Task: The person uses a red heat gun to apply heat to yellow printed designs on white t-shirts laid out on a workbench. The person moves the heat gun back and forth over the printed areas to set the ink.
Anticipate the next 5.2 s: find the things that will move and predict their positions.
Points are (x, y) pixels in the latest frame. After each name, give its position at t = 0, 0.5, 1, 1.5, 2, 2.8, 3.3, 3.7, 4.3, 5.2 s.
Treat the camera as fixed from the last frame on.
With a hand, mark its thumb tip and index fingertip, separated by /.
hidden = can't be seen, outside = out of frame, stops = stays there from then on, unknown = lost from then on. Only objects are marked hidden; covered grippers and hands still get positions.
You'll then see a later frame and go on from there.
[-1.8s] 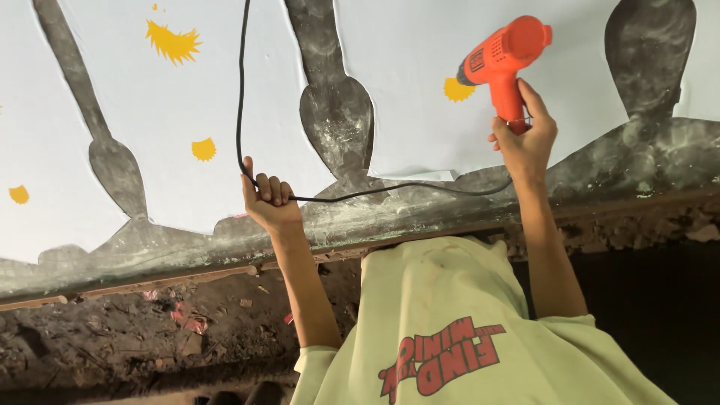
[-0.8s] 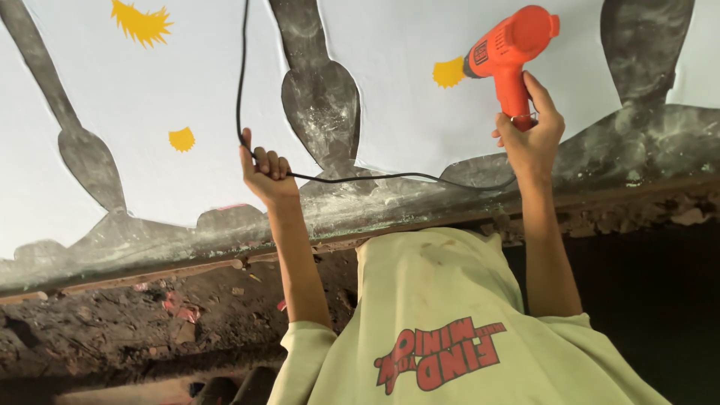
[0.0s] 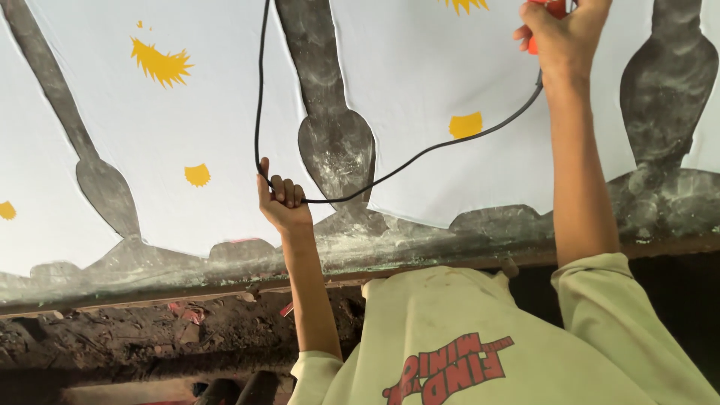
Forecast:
red heat gun: (544, 11) (509, 18) (565, 11) outside (548, 31) outside outside outside outside outside
black power cord: (273, 188) (275, 181) (280, 174) (303, 192) (290, 203) (403, 242) (554, 197) (674, 230) (683, 206) (680, 175)
left hand: (258, 176)/(266, 159) (261, 169)/(270, 154) (264, 159)/(274, 144) (259, 164)/(265, 145) (272, 190)/(283, 172) (391, 227)/(405, 215) (554, 203)/(562, 187) (673, 212)/(681, 191) (678, 189)/(687, 169) (669, 156)/(680, 139)
right hand: (528, 5)/outside outside (547, 23)/(558, 9) outside (544, 101)/(564, 49) outside outside outside outside outside

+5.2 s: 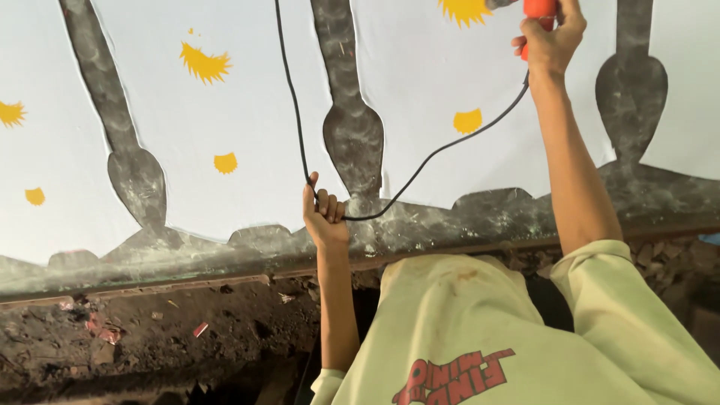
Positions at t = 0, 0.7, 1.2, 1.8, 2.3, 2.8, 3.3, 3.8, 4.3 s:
red heat gun: (538, 9) outside (523, 10) (504, 11) (513, 12) (510, 16) (585, 183) outside outside
black power cord: (319, 200) (309, 185) (318, 189) (314, 190) (328, 182) (323, 191) (372, 215) (448, 230) (581, 199)
left hand: (306, 187)/(317, 175) (297, 171)/(308, 161) (306, 177)/(316, 166) (301, 175)/(312, 165) (316, 167)/(327, 159) (312, 180)/(321, 169) (362, 203)/(375, 194) (439, 217)/(453, 210) (572, 194)/(583, 184)
right hand: (527, 23)/outside (494, 7)/outside (522, 30)/(528, 1) outside (514, 32)/(521, 8) outside (574, 229)/(592, 198) outside outside

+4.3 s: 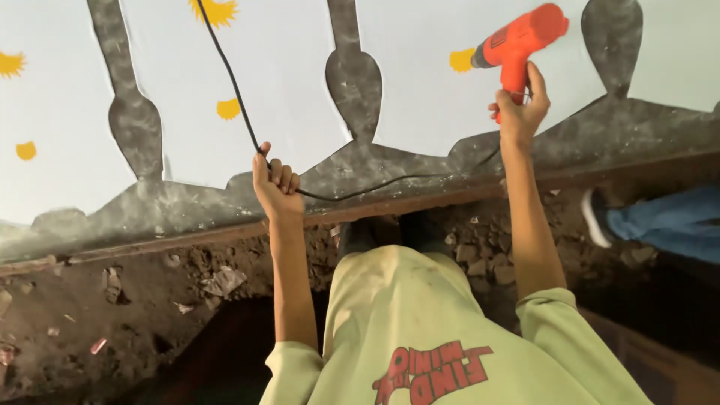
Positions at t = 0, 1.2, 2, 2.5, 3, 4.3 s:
red heat gun: (515, 47) (507, 28) outside outside outside outside
black power cord: (270, 169) (312, 146) (327, 115) (325, 113) (332, 113) (335, 112)
left hand: (256, 163)/(268, 155) (303, 134)/(315, 125) (315, 104)/(325, 96) (314, 100)/(325, 93) (321, 104)/(333, 96) (324, 100)/(336, 92)
right hand: (498, 99)/(519, 68) (506, 72)/(521, 40) outside outside outside outside

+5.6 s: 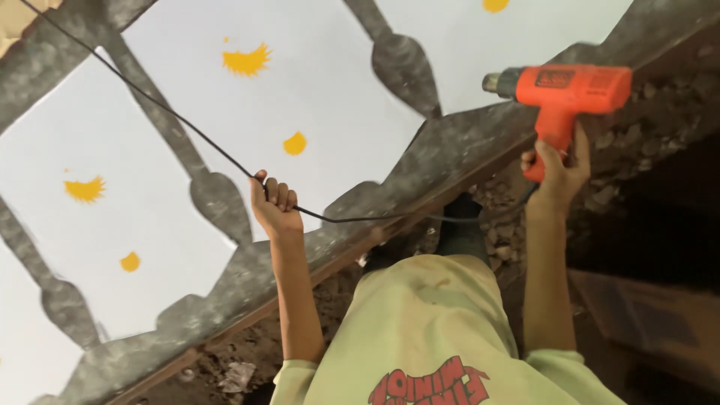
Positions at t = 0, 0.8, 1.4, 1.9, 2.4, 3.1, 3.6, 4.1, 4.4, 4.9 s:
red heat gun: (560, 94) outside outside outside outside outside outside outside outside outside
black power cord: (266, 188) (396, 110) (414, 92) (423, 89) (425, 84) (403, 80) (403, 84) (406, 71) (403, 70) (407, 65)
left hand: (249, 180)/(264, 177) (380, 105)/(395, 96) (398, 85)/(412, 74) (406, 80)/(419, 70) (410, 78)/(424, 66) (389, 77)/(402, 67) (389, 78)/(402, 68) (392, 65)/(406, 54) (389, 65)/(403, 54) (392, 60)/(406, 49)
right hand: (539, 145)/(567, 116) outside outside outside outside outside outside outside outside outside

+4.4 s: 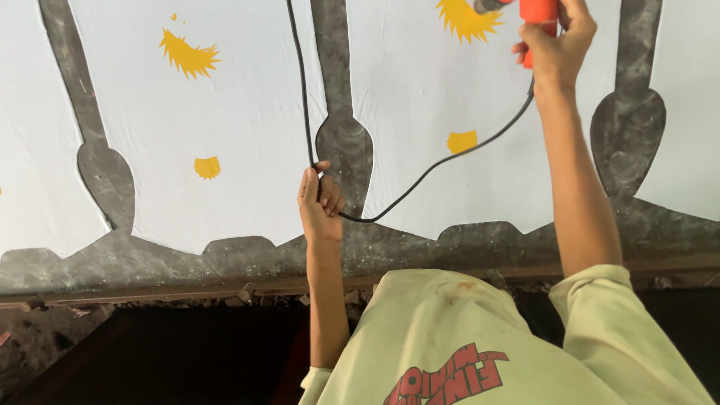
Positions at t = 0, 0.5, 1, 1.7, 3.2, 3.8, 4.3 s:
red heat gun: (536, 13) (510, 25) (552, 10) (590, 200) outside outside outside
black power cord: (319, 182) (325, 180) (335, 191) (402, 232) (676, 214) (682, 186) (683, 175)
left hand: (309, 169)/(328, 166) (315, 166)/(332, 163) (326, 175)/(344, 174) (396, 224)/(411, 214) (670, 211)/(685, 203) (672, 181)/(692, 175) (678, 164)/(695, 160)
right hand: (527, 26)/(540, 1) outside (547, 46)/outside (591, 245)/(598, 214) outside outside outside

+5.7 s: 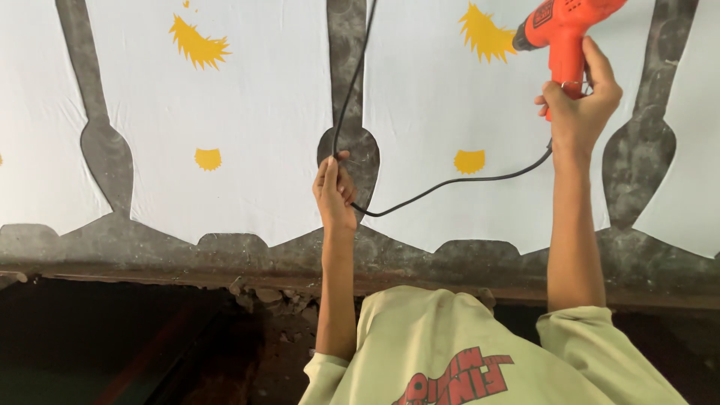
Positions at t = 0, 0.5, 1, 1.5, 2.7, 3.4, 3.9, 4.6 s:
red heat gun: (562, 25) (535, 3) (566, 74) (649, 238) outside outside outside outside
black power cord: (340, 169) (317, 163) (306, 154) (376, 186) (665, 184) (644, 177) (660, 159) (715, 160)
left hand: (331, 159)/(347, 156) (309, 153)/(325, 149) (299, 141)/(317, 137) (368, 176)/(386, 174) (666, 169)/(677, 164) (643, 168)/(652, 164) (661, 142)/(670, 137) outside
right hand: (551, 85)/(576, 40) (531, 51)/(555, 4) (548, 138)/(577, 95) (615, 282)/(650, 258) outside outside outside outside

